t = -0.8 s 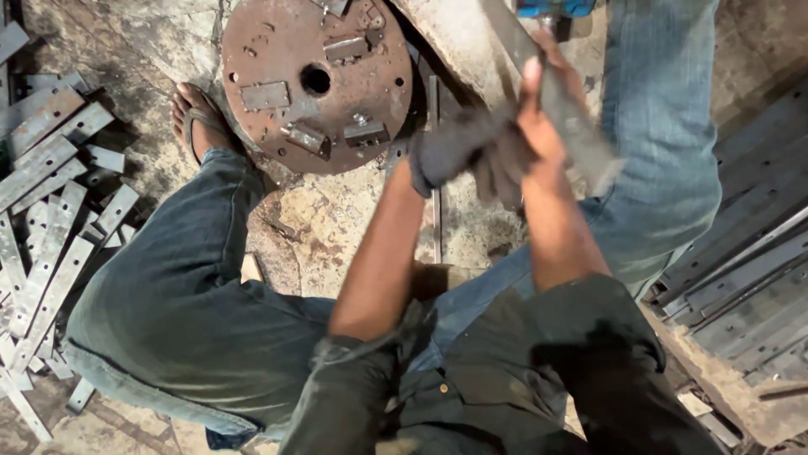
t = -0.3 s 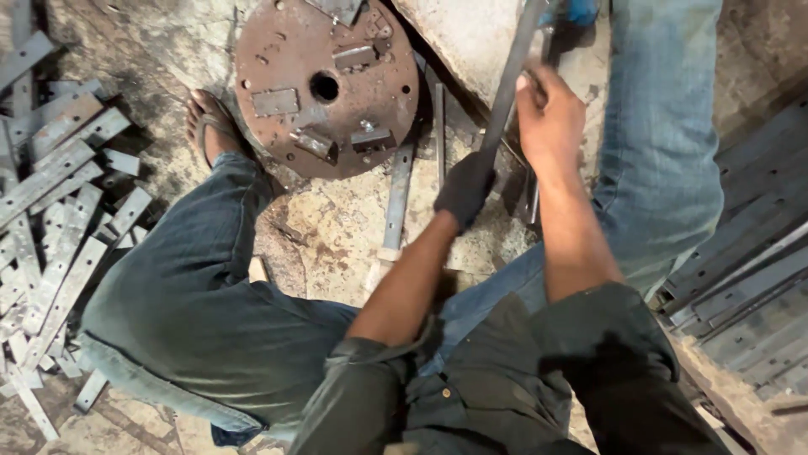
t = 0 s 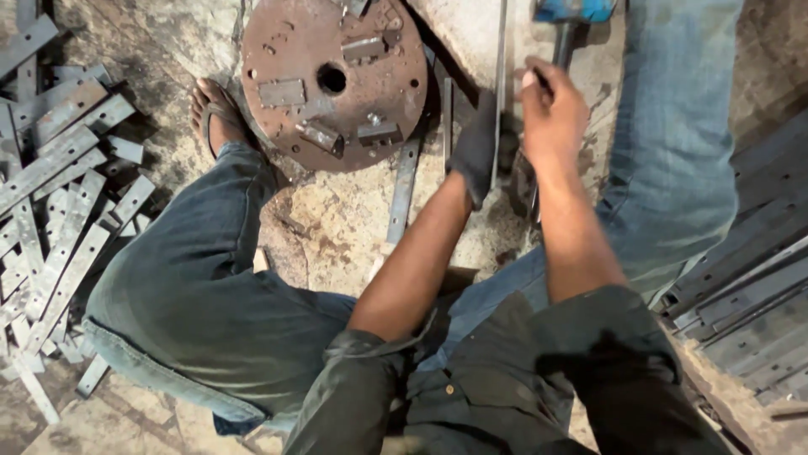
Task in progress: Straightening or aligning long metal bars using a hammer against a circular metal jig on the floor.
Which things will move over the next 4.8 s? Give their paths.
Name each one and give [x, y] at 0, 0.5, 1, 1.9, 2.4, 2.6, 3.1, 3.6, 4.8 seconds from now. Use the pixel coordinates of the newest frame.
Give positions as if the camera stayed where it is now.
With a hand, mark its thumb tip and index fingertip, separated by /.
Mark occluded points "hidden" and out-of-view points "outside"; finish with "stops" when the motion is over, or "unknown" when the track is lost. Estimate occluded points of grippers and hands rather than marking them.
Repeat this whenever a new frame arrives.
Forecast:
long flat metal bar with holes: [501, 82] [507, 75] [482, 80] [485, 84] [485, 67] [498, 59] [519, 45] [524, 49] [481, 67]
blue-headed hammer with steel handle: [559, 63] [549, 79] [551, 89] [521, 38] [536, 85] [539, 88] [536, 75] [540, 77] [505, 71]
left hand: [486, 91]/[508, 130] [503, 69]/[535, 86] [470, 144]/[478, 156] [468, 154]/[470, 177] [472, 120]/[479, 139] [484, 89]/[503, 102] [506, 51]/[537, 81] [515, 61]/[545, 98] [469, 120]/[465, 142]
right hand: [529, 79]/[529, 63] [548, 74]/[555, 73] [544, 99]/[562, 106] [531, 65]/[524, 84] [537, 86]/[528, 116] [531, 89]/[526, 113] [530, 103]/[529, 89] [547, 93]/[535, 112] [510, 66]/[516, 85]

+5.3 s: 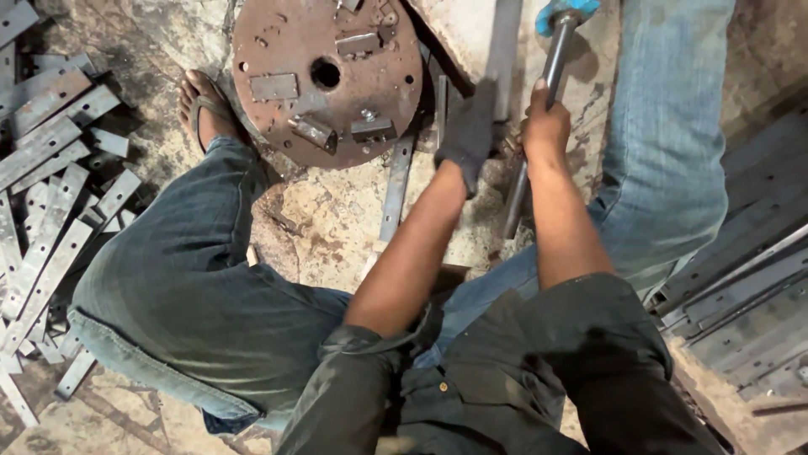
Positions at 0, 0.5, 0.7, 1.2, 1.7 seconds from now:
long flat metal bar with holes: [502, 53] [524, 39] [523, 47] [482, 79] [482, 105]
blue-headed hammer with steel handle: [547, 91] [552, 81] [548, 79] [546, 95] [519, 81]
left hand: [490, 76]/[508, 106] [513, 41]/[534, 87] [492, 36]/[561, 83] [475, 159]/[485, 172] [475, 192]/[483, 213]
right hand: [542, 76]/[531, 110] [542, 82]/[532, 88] [543, 85]/[533, 87] [541, 91]/[528, 119] [520, 68]/[523, 79]

